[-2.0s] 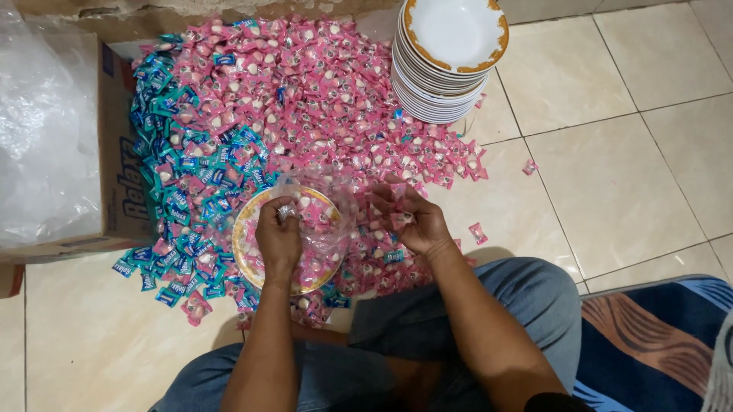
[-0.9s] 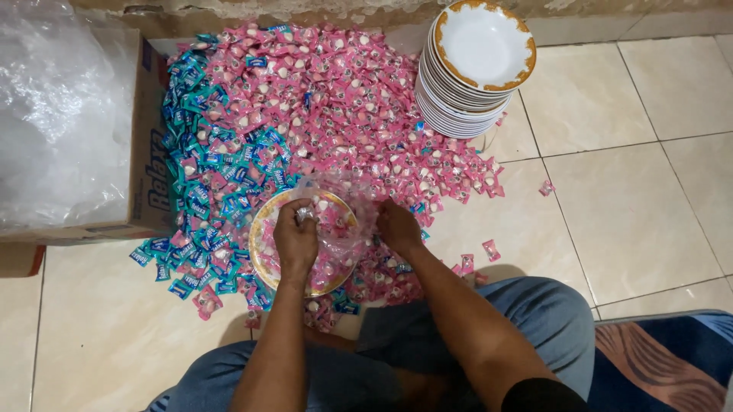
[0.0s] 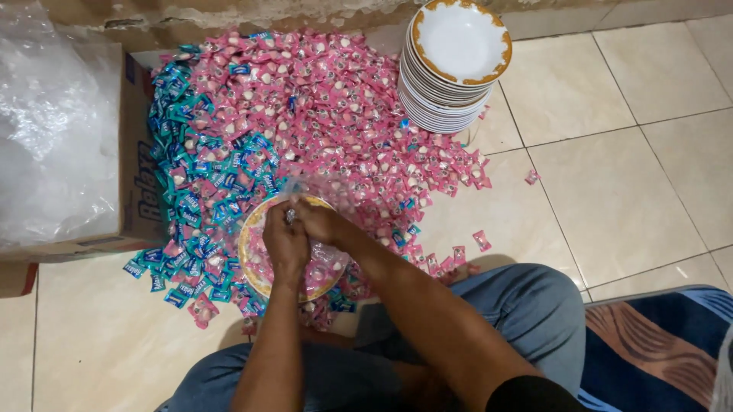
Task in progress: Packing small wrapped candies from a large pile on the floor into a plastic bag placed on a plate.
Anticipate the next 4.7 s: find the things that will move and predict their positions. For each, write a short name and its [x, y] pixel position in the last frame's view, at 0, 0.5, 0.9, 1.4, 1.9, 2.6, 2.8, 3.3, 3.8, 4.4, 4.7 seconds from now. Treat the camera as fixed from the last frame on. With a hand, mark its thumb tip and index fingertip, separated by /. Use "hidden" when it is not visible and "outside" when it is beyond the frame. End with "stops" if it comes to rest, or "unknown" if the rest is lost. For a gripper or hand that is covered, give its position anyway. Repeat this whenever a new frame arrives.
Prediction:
handful of pink wrapped candies: hidden hidden [401, 217] [399, 208] [400, 198] [396, 192] hidden hidden hidden hidden hidden
left hand: [294, 223]/[294, 207] [298, 224]/[299, 207] [300, 222]/[301, 205] [299, 221]/[299, 204] [299, 221]/[301, 205] [297, 221]/[298, 203] [296, 221]/[298, 204] [287, 224]/[280, 221] stops
right hand: [294, 202]/[290, 222] [393, 227]/[390, 205] [405, 206]/[403, 198] [424, 188]/[395, 181] [417, 174]/[398, 185] [392, 188]/[397, 188] [348, 170]/[348, 166] [293, 213]/[291, 217] [443, 258]/[460, 239] [418, 194]/[420, 198] [398, 212]/[399, 190]

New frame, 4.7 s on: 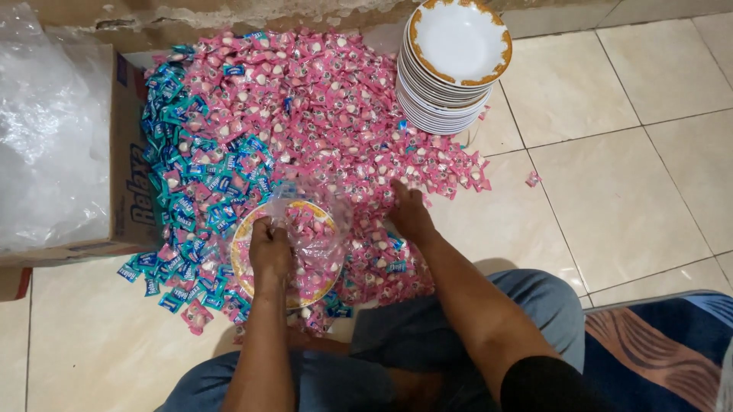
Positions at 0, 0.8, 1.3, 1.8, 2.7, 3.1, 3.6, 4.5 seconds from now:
handful of pink wrapped candies: hidden [401, 196] [397, 185] [386, 190] hidden hidden hidden hidden
right hand: [395, 215]/[395, 193] [404, 192]/[406, 182] [426, 170]/[394, 160] [400, 159]/[378, 168] [293, 207]/[298, 206] [283, 201]/[289, 215] [362, 247]/[377, 210] [426, 196]/[413, 201]

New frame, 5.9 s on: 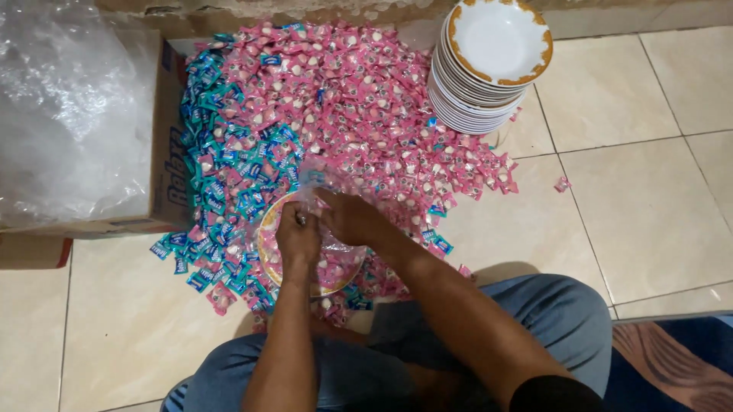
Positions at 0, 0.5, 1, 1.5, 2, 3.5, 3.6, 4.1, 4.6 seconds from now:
handful of pink wrapped candies: hidden hidden [422, 192] [432, 196] [398, 189] hidden hidden hidden hidden
left hand: [314, 214]/[313, 209] [315, 213]/[315, 208] [315, 213]/[313, 208] [317, 214]/[316, 208] [315, 214]/[313, 209] [318, 201]/[317, 199] [318, 204]/[316, 200] [313, 203]/[312, 196] [278, 195]/[287, 195]
right hand: [318, 215]/[312, 194] [397, 216]/[397, 183] [427, 200]/[427, 171] [453, 182]/[422, 173] [392, 192]/[403, 182] [312, 190]/[326, 228] [325, 180]/[328, 203] [391, 210]/[382, 197] [346, 261]/[366, 197]

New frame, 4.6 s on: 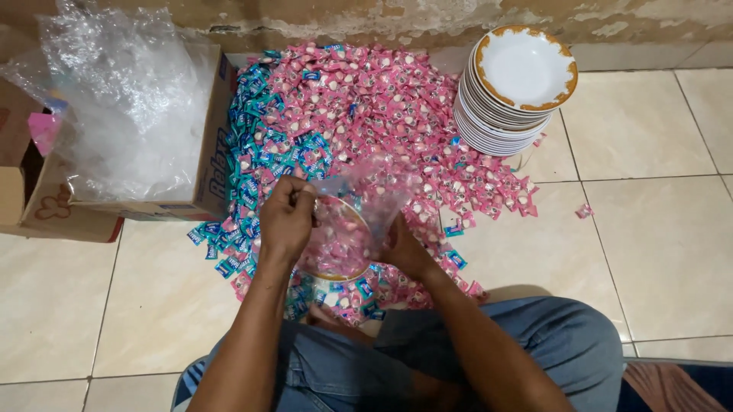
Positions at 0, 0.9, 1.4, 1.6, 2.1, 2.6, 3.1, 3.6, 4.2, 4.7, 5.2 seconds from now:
white plate with gold rim: [332, 238] [373, 262] [391, 282] [396, 277] [403, 270] [370, 230] [399, 248] [403, 233] [411, 219] [442, 222] [623, 257]
clear plastic bag: [348, 224] [383, 256] [401, 274] [401, 273] [403, 281] [375, 242] [399, 259] [400, 243] [415, 230] [450, 231] [624, 257]
left hand: [306, 191]/[314, 193] [340, 225]/[356, 211] [343, 264]/[353, 243] [332, 257]/[340, 229] [343, 237]/[358, 233] [310, 219]/[325, 218] [335, 216]/[354, 217] [319, 189]/[313, 186] [343, 238]/[353, 229] [372, 223]/[388, 217] [302, 225]/[317, 234]
right hand: [361, 259]/[385, 202] [421, 231]/[425, 230] [456, 203]/[479, 186] [435, 193]/[426, 181] [448, 200]/[411, 220] [522, 208]/[498, 215] [467, 216]/[431, 216] [469, 236]/[446, 225] [471, 235]/[444, 225] [499, 248]/[477, 237] [651, 284]/[643, 269]

